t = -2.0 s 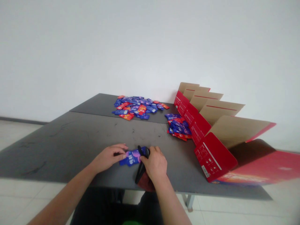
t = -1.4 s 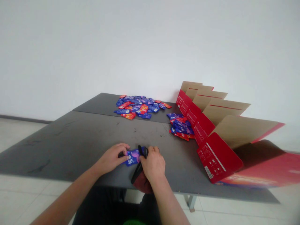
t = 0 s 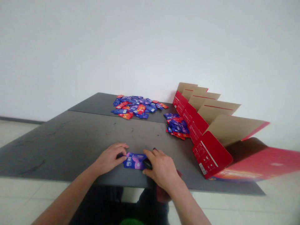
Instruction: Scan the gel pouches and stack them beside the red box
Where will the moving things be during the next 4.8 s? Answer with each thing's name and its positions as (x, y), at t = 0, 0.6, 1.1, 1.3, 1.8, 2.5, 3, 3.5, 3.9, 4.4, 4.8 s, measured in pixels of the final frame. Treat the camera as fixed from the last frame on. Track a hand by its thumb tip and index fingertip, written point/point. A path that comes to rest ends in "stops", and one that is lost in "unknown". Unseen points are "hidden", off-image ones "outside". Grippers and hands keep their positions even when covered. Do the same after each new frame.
black and dark red handheld scanner: (159, 178) (160, 177) (159, 178) (160, 178) (162, 173) (151, 165) (134, 147) (134, 146) (149, 140) (149, 143) (153, 144)
blue and purple gel pouch: (134, 161) (131, 161) (132, 162) (134, 161) (136, 156) (135, 142) (127, 144) (126, 144) (135, 145) stops
left hand: (126, 157)/(125, 158) (123, 165)/(128, 155) (120, 170)/(130, 158) (124, 173)/(133, 156) (128, 156)/(135, 155) (131, 146)/(133, 145) (130, 146)/(134, 144) (131, 145)/(133, 148) stops
right hand: (147, 168)/(146, 153) (142, 172)/(144, 159) (142, 172)/(145, 159) (142, 171)/(145, 160) (149, 159)/(150, 156) (151, 161)/(158, 148) (132, 143)/(130, 141) (136, 141)/(134, 137) (150, 134)/(149, 131) (151, 137)/(149, 135) (155, 138)/(152, 137)

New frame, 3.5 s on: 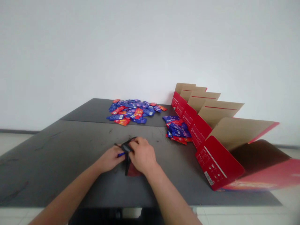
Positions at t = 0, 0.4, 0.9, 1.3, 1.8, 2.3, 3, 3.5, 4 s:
black and dark red handheld scanner: (131, 157) (147, 148) (148, 151) (152, 152) (153, 152) (155, 154) (136, 156) (135, 159) (133, 162)
blue and purple gel pouch: (122, 154) (132, 154) (133, 154) (135, 153) (135, 154) (136, 154) (128, 156) (129, 158) hidden
right hand: (133, 151)/(131, 146) (149, 141)/(147, 138) (150, 145)/(148, 142) (154, 145)/(151, 144) (155, 144)/(152, 143) (158, 146)/(154, 146) (139, 150)/(138, 147) (139, 151)/(137, 149) (134, 154)/(132, 152)

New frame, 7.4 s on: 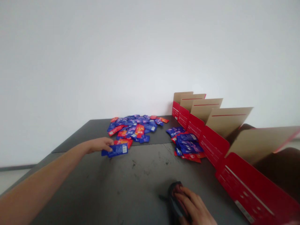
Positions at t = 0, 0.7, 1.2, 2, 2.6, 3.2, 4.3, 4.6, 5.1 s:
black and dark red handheld scanner: (177, 203) (134, 213) (154, 187) (157, 211) (160, 197) (149, 198) (161, 191) (144, 216) (149, 205)
blue and purple gel pouch: (116, 150) (126, 172) (138, 197) (134, 207) (139, 202) (136, 203) (143, 199) (133, 205) (136, 207)
left hand: (112, 152)/(111, 150) (130, 192)/(127, 193) (131, 197)/(131, 198) (131, 215)/(137, 203) (133, 206)/(138, 200) (132, 208)/(138, 201) stops
right hand: (186, 215)/(174, 195) (138, 210)/(133, 200) (154, 179)/(151, 174) (154, 199)/(151, 196) (158, 187)/(156, 185) (150, 189)/(148, 184) (160, 184)/(156, 184) (145, 197)/(143, 197) (149, 191)/(146, 189)

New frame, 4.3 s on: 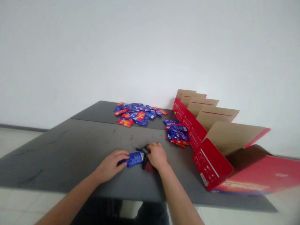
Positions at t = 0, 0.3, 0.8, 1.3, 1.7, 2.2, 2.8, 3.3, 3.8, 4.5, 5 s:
black and dark red handheld scanner: (148, 158) (133, 168) (138, 164) (145, 158) (141, 163) (157, 163) (157, 163) (156, 164) (151, 161) (141, 161) (130, 166)
blue and purple gel pouch: (134, 159) (126, 161) (128, 163) (132, 158) (130, 160) (137, 154) (140, 154) (137, 147) (137, 148) (129, 158) (120, 161)
left hand: (125, 163)/(130, 160) (125, 163)/(130, 160) (126, 163)/(130, 160) (125, 163)/(130, 160) (125, 163)/(130, 160) (124, 164)/(129, 159) (136, 164)/(139, 153) (133, 149)/(130, 153) (131, 148)/(136, 145) (127, 159)/(130, 153) (126, 163)/(131, 154)
right hand: (148, 153)/(145, 153) (135, 158)/(134, 158) (139, 155)/(137, 154) (145, 152)/(142, 151) (144, 152)/(141, 150) (159, 157)/(156, 154) (159, 156)/(157, 154) (159, 155)/(157, 154) (152, 152)/(150, 149) (141, 155)/(140, 153) (130, 158)/(130, 156)

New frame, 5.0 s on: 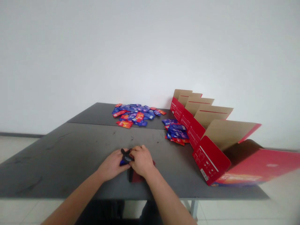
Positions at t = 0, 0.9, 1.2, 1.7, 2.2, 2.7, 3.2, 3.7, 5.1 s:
black and dark red handheld scanner: (134, 166) (134, 167) (145, 159) (136, 163) (134, 168) (141, 164) (146, 159) (144, 159) (158, 164)
blue and purple gel pouch: (124, 162) (123, 161) (131, 160) (125, 161) (122, 162) (129, 161) (132, 160) (132, 159) (142, 155)
left hand: (130, 164)/(133, 154) (129, 164)/(133, 153) (130, 164)/(133, 154) (129, 164)/(132, 153) (129, 164)/(131, 154) (130, 164)/(133, 154) (129, 164)/(133, 154) (129, 164)/(133, 154) (138, 164)/(141, 152)
right hand: (133, 159)/(133, 157) (136, 156)/(136, 155) (144, 151)/(143, 151) (138, 154)/(137, 153) (136, 158)/(136, 155) (143, 155)/(141, 154) (144, 154)/(142, 154) (144, 152)/(142, 151) (160, 158)/(156, 153)

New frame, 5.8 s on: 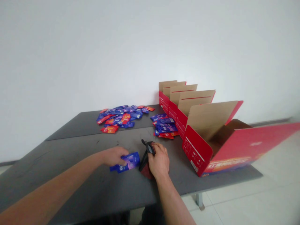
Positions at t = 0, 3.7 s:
black and dark red handheld scanner: (148, 161) (140, 168)
blue and purple gel pouch: (127, 162) (165, 126)
red and orange gel pouch: (104, 119) (118, 161)
left hand: (127, 164)/(124, 163) (112, 161)/(115, 157)
right hand: (152, 152)/(150, 145) (139, 158)/(135, 155)

